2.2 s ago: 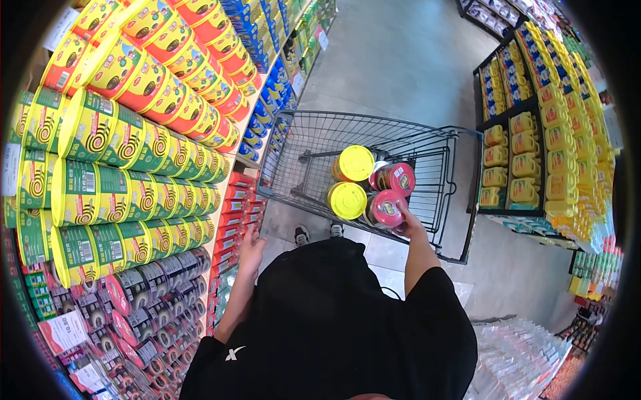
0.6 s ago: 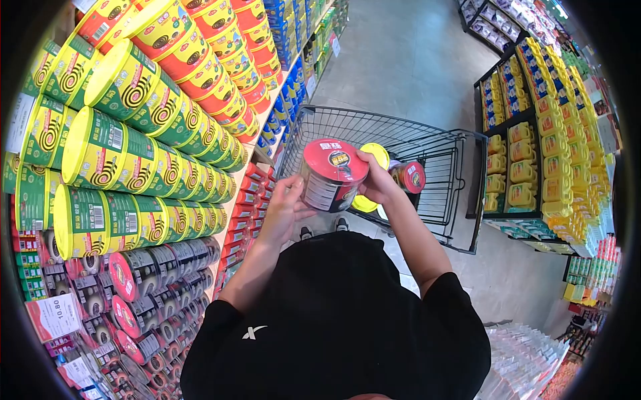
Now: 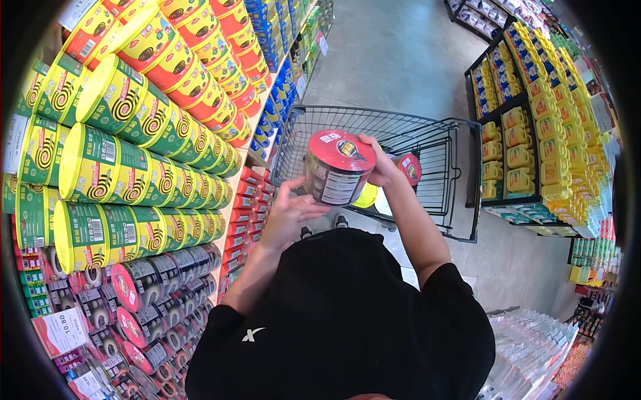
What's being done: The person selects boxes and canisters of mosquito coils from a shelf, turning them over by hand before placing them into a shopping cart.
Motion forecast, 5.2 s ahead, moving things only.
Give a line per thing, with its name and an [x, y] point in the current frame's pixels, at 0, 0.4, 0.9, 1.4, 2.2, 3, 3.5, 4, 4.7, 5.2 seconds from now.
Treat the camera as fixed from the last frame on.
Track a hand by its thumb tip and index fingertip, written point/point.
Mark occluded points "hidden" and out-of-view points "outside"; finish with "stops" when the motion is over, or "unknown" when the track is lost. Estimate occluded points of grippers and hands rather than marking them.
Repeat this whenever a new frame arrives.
dark mosquito coil canister with pink lid: [338, 168] [344, 169] [349, 171] [321, 174] [313, 187] [311, 162] [309, 165] [311, 168] stops
left hand: [309, 196]/[305, 180] [319, 207]/[314, 181] [331, 215]/[322, 179] [299, 188]/[298, 173] [290, 191]/[285, 171] [283, 165]/[289, 160] [287, 162]/[291, 160] [291, 166]/[292, 163] [292, 166]/[295, 164] [293, 166]/[297, 163]
right hand: [361, 132]/[339, 141] [363, 133]/[337, 141] [367, 135]/[340, 143] [345, 154]/[334, 148] [334, 173]/[327, 161] [334, 143]/[331, 150] [330, 143]/[327, 152] [331, 147]/[329, 156] stops

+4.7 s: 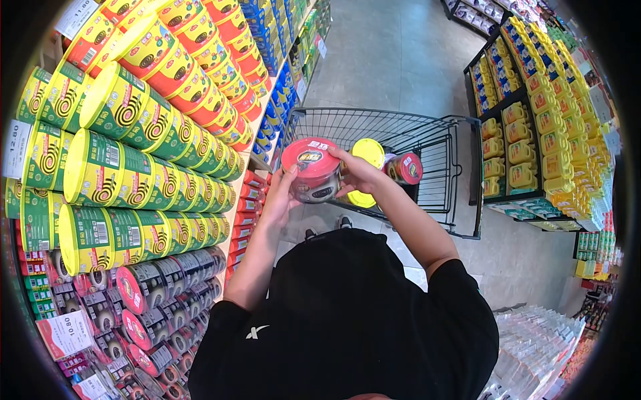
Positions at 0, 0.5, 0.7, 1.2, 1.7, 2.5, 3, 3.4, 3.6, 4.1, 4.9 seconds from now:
dark mosquito coil canister with pink lid: [312, 170] [314, 170] [314, 169] [314, 169] [314, 172] [303, 175] [319, 191] [375, 181] [401, 187] [399, 194] [400, 193]
left hand: [293, 167]/[296, 165] [294, 166]/[298, 164] [295, 166]/[298, 164] [294, 165]/[298, 164] [294, 167]/[299, 167] [289, 181]/[282, 168] [301, 197]/[292, 187] [293, 198]/[286, 191] [287, 203]/[280, 198] [286, 208]/[279, 203] [280, 215]/[274, 210]
right hand: [331, 148]/[330, 157] [332, 147]/[331, 157] [332, 147]/[331, 157] [331, 148]/[331, 158] [332, 150]/[330, 159] [326, 159]/[320, 159] [336, 184]/[328, 183] [390, 182]/[387, 175] [412, 187]/[414, 182] [412, 193]/[410, 187] [378, 183]/[390, 169]

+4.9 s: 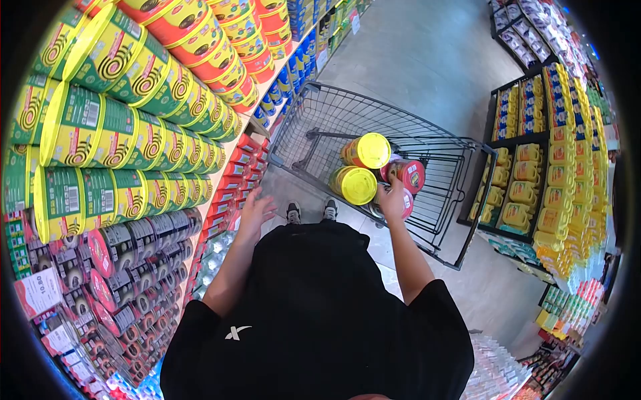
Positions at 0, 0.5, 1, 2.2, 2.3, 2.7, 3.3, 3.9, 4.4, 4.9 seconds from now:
yellow and orange mosquito coil tub: [355, 185] [349, 182] [356, 182] [266, 161] [268, 157] [288, 166] [300, 178] [308, 181] [280, 188] [255, 200]
left hand: [266, 197]/[261, 189] [247, 211]/[241, 205] [246, 207]/[242, 200] [231, 163]/[243, 141] [233, 164]/[239, 143] [260, 177]/[252, 132] [273, 199]/[267, 156] [257, 191]/[266, 171] [229, 202]/[227, 201] [211, 203]/[209, 201]
right hand: [377, 185]/[393, 174] [335, 181]/[374, 167] [347, 177]/[382, 166] [300, 154]/[315, 123] [307, 146]/[312, 117] [340, 129]/[311, 108] [332, 146]/[315, 135] [339, 154]/[321, 139] [313, 161]/[294, 145] [285, 176]/[273, 158]

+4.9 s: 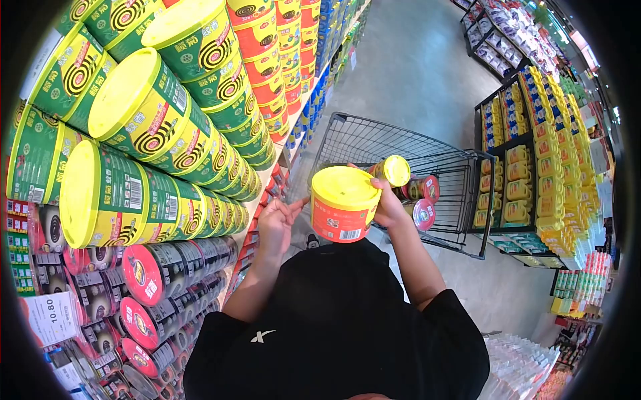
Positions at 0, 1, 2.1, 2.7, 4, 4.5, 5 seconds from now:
yellow and orange mosquito coil tub: [344, 204] [325, 149] [294, 187] [338, 136] [351, 61] [364, 33] [376, 6]
black wire shopping cart: [401, 180] [401, 180] [406, 173] [421, 136] [424, 91] [429, 62] [429, 62]
left hand: [286, 215]/[287, 213] [275, 147]/[302, 139] [269, 190]/[280, 181] [320, 133]/[321, 132] [337, 56]/[338, 60] [350, 26]/[350, 30] [369, 10]/[352, 3]
right hand: [371, 179]/[348, 170] [361, 117]/[339, 108] [378, 202]/[389, 206] [400, 157]/[409, 162] [410, 109]/[418, 113] [389, 24]/[382, 22] outside

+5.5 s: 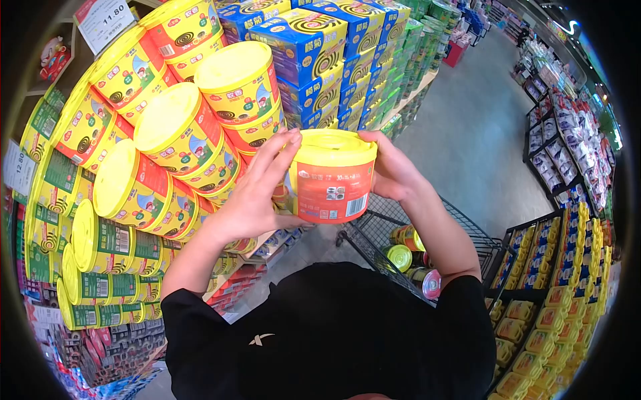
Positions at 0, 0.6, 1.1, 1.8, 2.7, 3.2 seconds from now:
yellow and orange mosquito coil tub: [332, 176] [340, 193] [324, 179] [324, 188] [349, 189] [350, 191]
left hand: [303, 221]/[302, 135] [303, 238]/[306, 155] [294, 217]/[294, 146] [299, 220]/[309, 170] [311, 219]/[312, 144] [311, 228]/[314, 142]
right hand: [360, 131]/[329, 142] [356, 136]/[321, 152] [365, 124]/[330, 134] [355, 140]/[324, 151] [367, 142]/[335, 151] [364, 143]/[333, 153]

